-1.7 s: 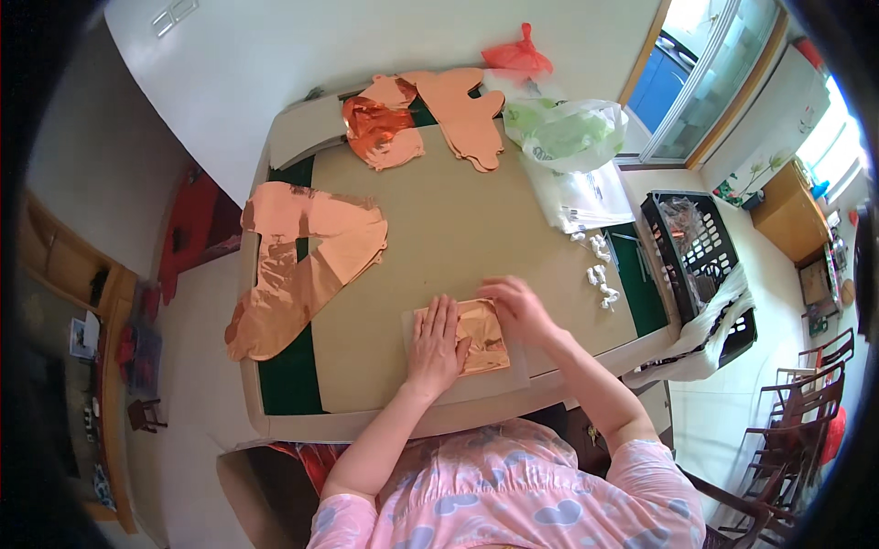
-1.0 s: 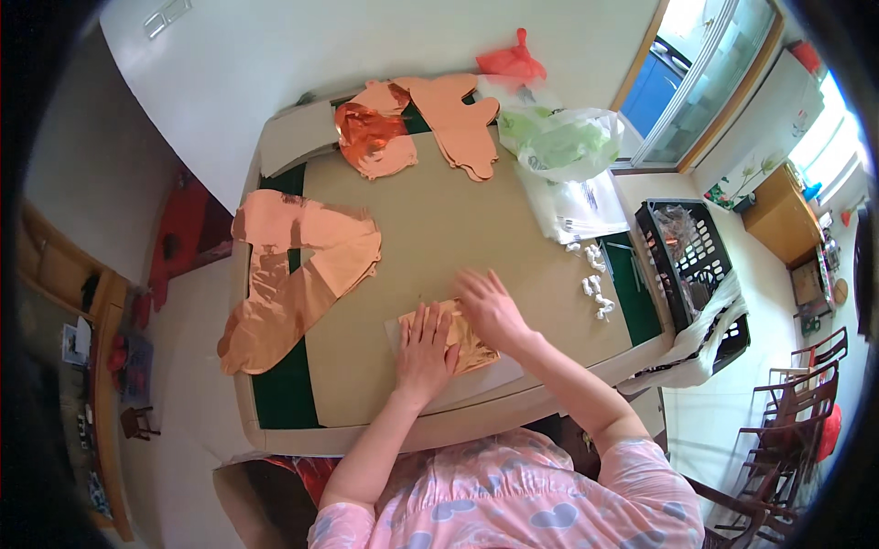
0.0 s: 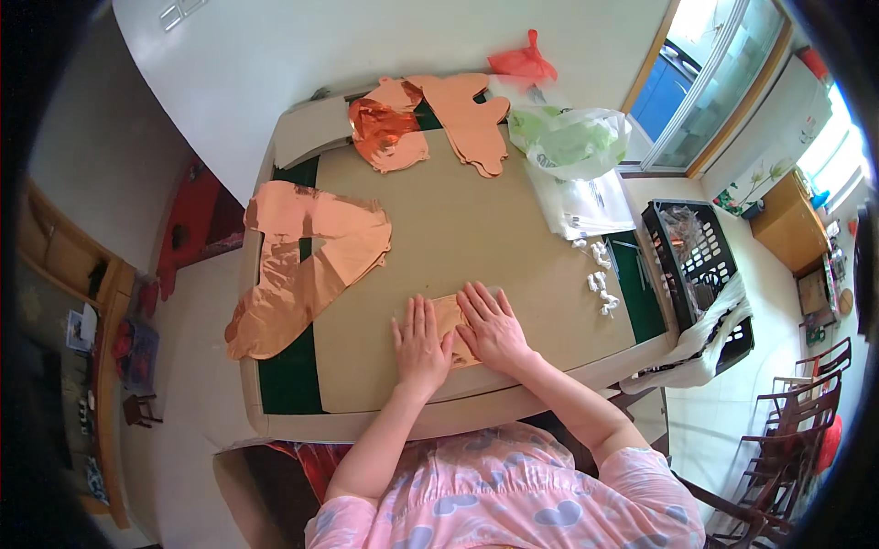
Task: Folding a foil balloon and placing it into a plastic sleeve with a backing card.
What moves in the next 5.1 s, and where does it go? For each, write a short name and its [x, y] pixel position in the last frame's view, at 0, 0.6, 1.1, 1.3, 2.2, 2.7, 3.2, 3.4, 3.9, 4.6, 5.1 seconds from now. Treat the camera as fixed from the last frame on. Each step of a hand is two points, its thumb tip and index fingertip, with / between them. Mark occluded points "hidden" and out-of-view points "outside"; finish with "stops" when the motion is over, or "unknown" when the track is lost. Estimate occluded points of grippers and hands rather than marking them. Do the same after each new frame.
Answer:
folded rose-gold foil balloon: [450, 329] [445, 323] [461, 321] [456, 320] [459, 320] [464, 324] [455, 332] [458, 325] [460, 320] stops
pale backing card: [455, 346] [455, 346] [455, 346] [462, 340] [510, 336] [501, 247] [457, 329] [459, 325] [458, 321] stops
left hand: [450, 334]/[426, 301] [446, 330]/[421, 297] [451, 327]/[423, 294] [448, 329]/[420, 296] [449, 328]/[421, 295] [450, 331]/[424, 299] [448, 331]/[421, 300] [430, 348]/[409, 319] [458, 330]/[441, 298] [465, 329]/[443, 289] [477, 350]/[463, 304]
right hand: [461, 328]/[464, 294] [442, 319]/[440, 291] [491, 305]/[496, 276] [476, 376]/[464, 346] [538, 306]/[543, 285] [553, 241]/[555, 234] [473, 323]/[471, 294] [473, 324]/[467, 295] [474, 320]/[465, 291] [469, 318]/[461, 289] [512, 342]/[496, 327]

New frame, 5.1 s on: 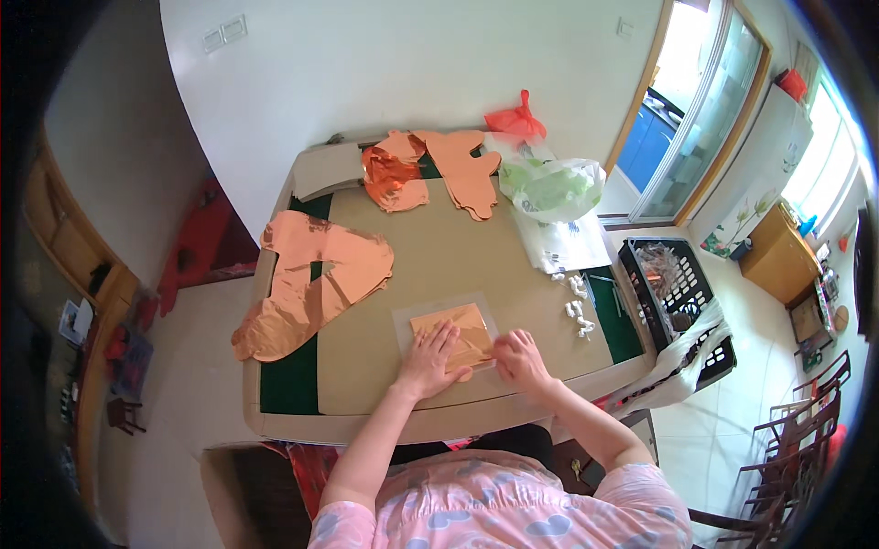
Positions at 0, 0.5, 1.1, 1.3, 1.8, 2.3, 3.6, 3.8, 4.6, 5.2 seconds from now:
left hand: [466, 370]/[455, 328] [453, 353]/[452, 326] [451, 351]/[452, 327] [451, 352]/[450, 327] [449, 350]/[449, 328] [441, 343]/[441, 327] [444, 360]/[451, 329] stops
right hand: [497, 361]/[483, 346] [514, 375]/[482, 365] [499, 390]/[471, 381] [496, 390]/[469, 380] [487, 379]/[463, 366] [463, 358]/[452, 346] [457, 374]/[451, 354] [465, 377]/[460, 359] [517, 359]/[513, 342] [493, 351]/[494, 346]

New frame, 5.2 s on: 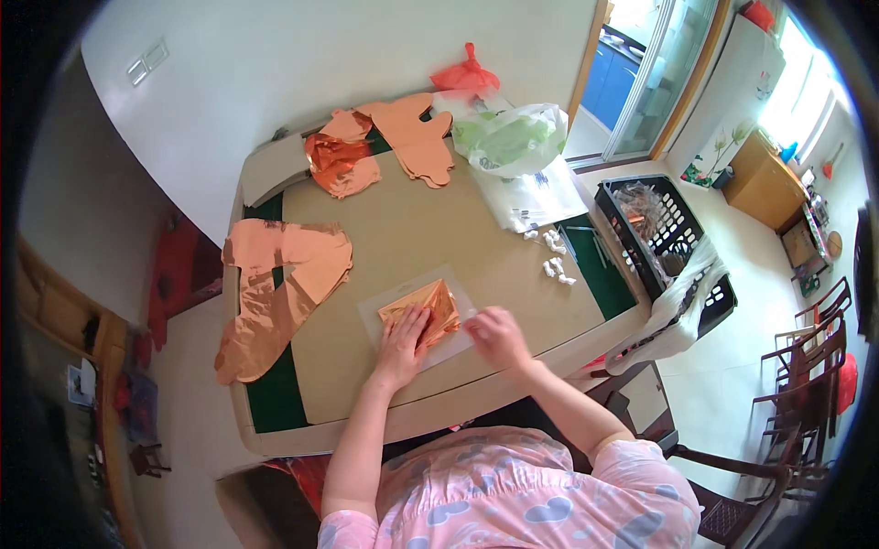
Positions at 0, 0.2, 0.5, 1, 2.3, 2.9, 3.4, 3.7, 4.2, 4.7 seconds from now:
folded rose-gold foil balloon: [423, 316] [425, 313] [424, 314] [433, 318] [436, 321] [435, 321] [433, 322] [435, 318] [436, 319] [447, 318]
clear plastic sleeve: hidden hidden hidden hidden hidden [531, 197] [473, 194] [396, 242] [390, 251] [390, 251]
left hand: [424, 344]/[426, 308] [429, 342]/[430, 307] [430, 343]/[433, 305] [448, 347]/[442, 313] [446, 334]/[428, 300] [446, 334]/[427, 300] [445, 332]/[426, 300] [448, 331]/[429, 299] [448, 329]/[429, 297] [435, 317]/[418, 287]
right hand: [475, 327]/[476, 322] [445, 340]/[440, 331] [439, 350]/[437, 328] [503, 320]/[485, 311] [458, 294]/[455, 268] [539, 205]/[542, 201] [494, 234]/[492, 230] [434, 260]/[429, 256] [457, 259]/[462, 256] [463, 291]/[468, 289]

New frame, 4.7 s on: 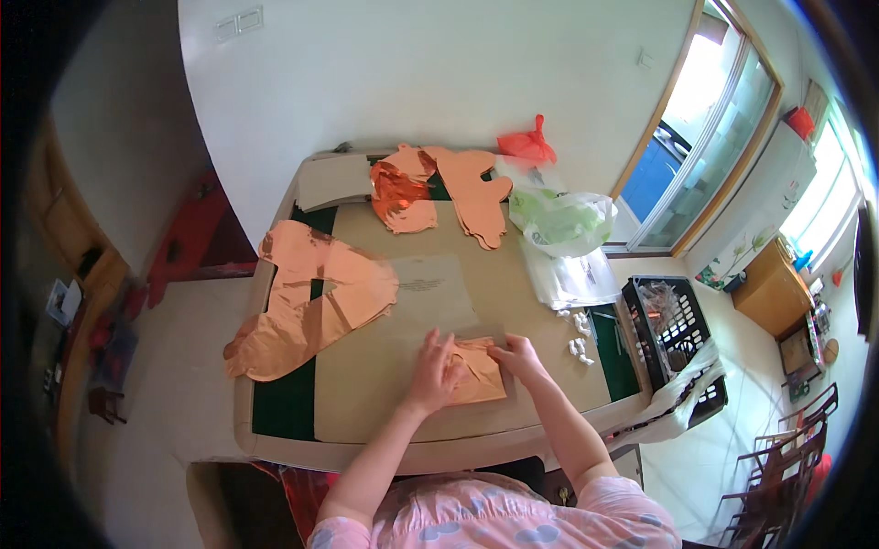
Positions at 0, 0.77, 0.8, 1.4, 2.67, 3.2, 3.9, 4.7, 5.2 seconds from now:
folded rose-gold foil balloon: [467, 372] [526, 384] [524, 384] [464, 391] [463, 385] [462, 375] [460, 369] [462, 367] [459, 358]
pale backing card: [464, 373] [525, 385] [523, 385] [464, 396] [464, 389] [463, 379] [462, 377] [466, 376] [461, 363]
clear plastic sleeve: [427, 296] [430, 324] [430, 324] [441, 328] [444, 331] [447, 328] stops
left hand: [457, 368]/[447, 338] [437, 352]/[436, 346] [437, 352]/[437, 346] [445, 353]/[444, 349] [448, 361]/[451, 353] [404, 367]/[403, 347] [406, 372]/[406, 355] [408, 370]/[406, 352] [407, 361]/[403, 342]
right hand: [486, 350]/[489, 349] [550, 364]/[549, 360] [549, 365]/[547, 360] [484, 370]/[508, 334] [508, 397]/[511, 368] [509, 390]/[501, 368] [494, 403]/[471, 381] [497, 430]/[473, 414] [473, 394]/[453, 374]

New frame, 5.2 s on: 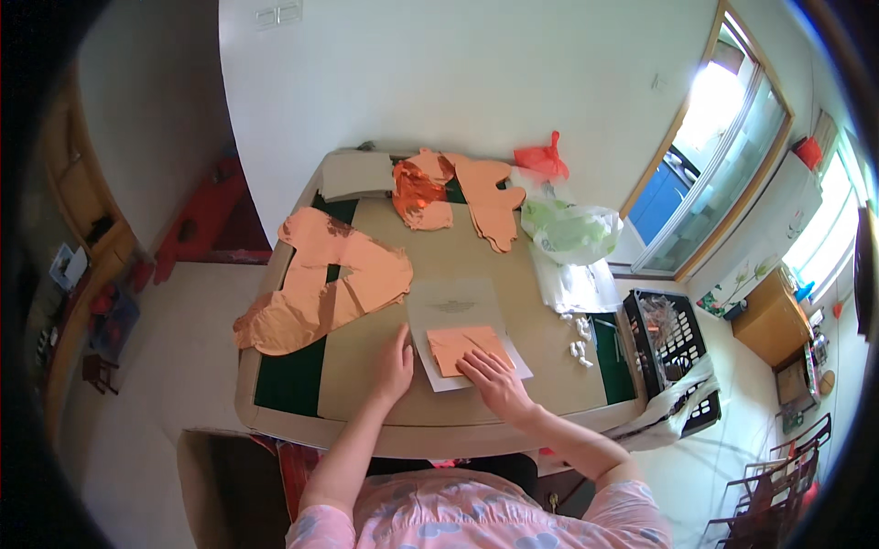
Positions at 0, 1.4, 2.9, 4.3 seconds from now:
clear plastic sleeve: [456, 313] [456, 328] [460, 347] [460, 353]
left hand: [415, 350]/[413, 332] [458, 357]/[467, 347] [466, 423]/[465, 398] [470, 360]/[463, 330]
right hand: [477, 385]/[460, 363] [467, 378]/[454, 348] [465, 391]/[459, 364] [483, 402]/[473, 381]

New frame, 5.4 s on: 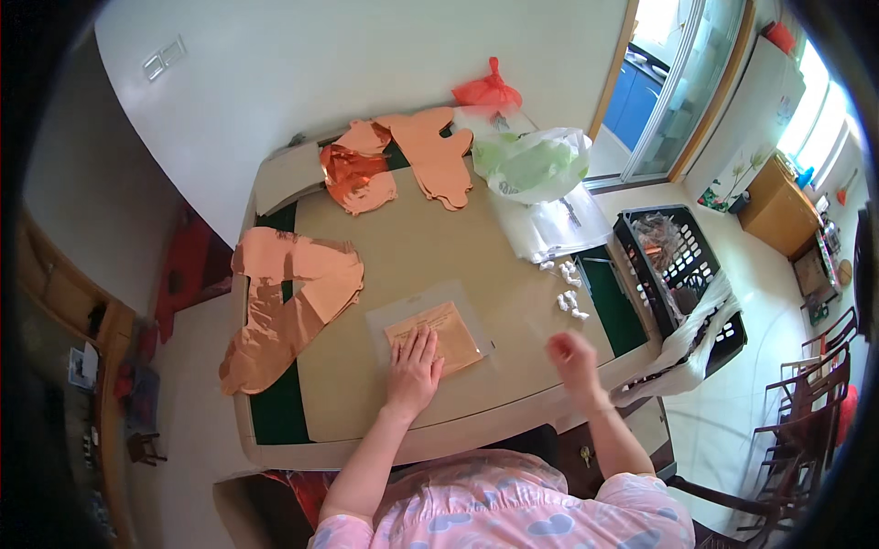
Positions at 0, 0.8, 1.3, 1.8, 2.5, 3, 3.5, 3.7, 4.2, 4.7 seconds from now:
pale backing card: [430, 338] [430, 336] [428, 336] [430, 338] [429, 338] [431, 337] [432, 341] [433, 342] [432, 345] [448, 332]
clear plastic sleeve: [431, 342] [433, 341] [434, 341] [435, 342] [435, 342] [437, 340] [436, 344] [437, 344] [435, 343] [449, 335]
left hand: [441, 362]/[432, 334] [456, 371]/[433, 331] [455, 370]/[433, 331] [453, 366]/[433, 331] [474, 419]/[468, 394] [452, 392]/[447, 369] [494, 368]/[491, 365] [500, 369]/[496, 368] [404, 381]/[410, 385] [219, 438]/[211, 421]
right hand: [552, 347]/[554, 345] [494, 358]/[499, 355] [507, 374]/[512, 369] [500, 366]/[491, 356] [479, 369]/[470, 352] [499, 349]/[506, 347] [498, 350]/[500, 354] [500, 352]/[504, 355] [503, 351]/[504, 354] [514, 350]/[512, 349]

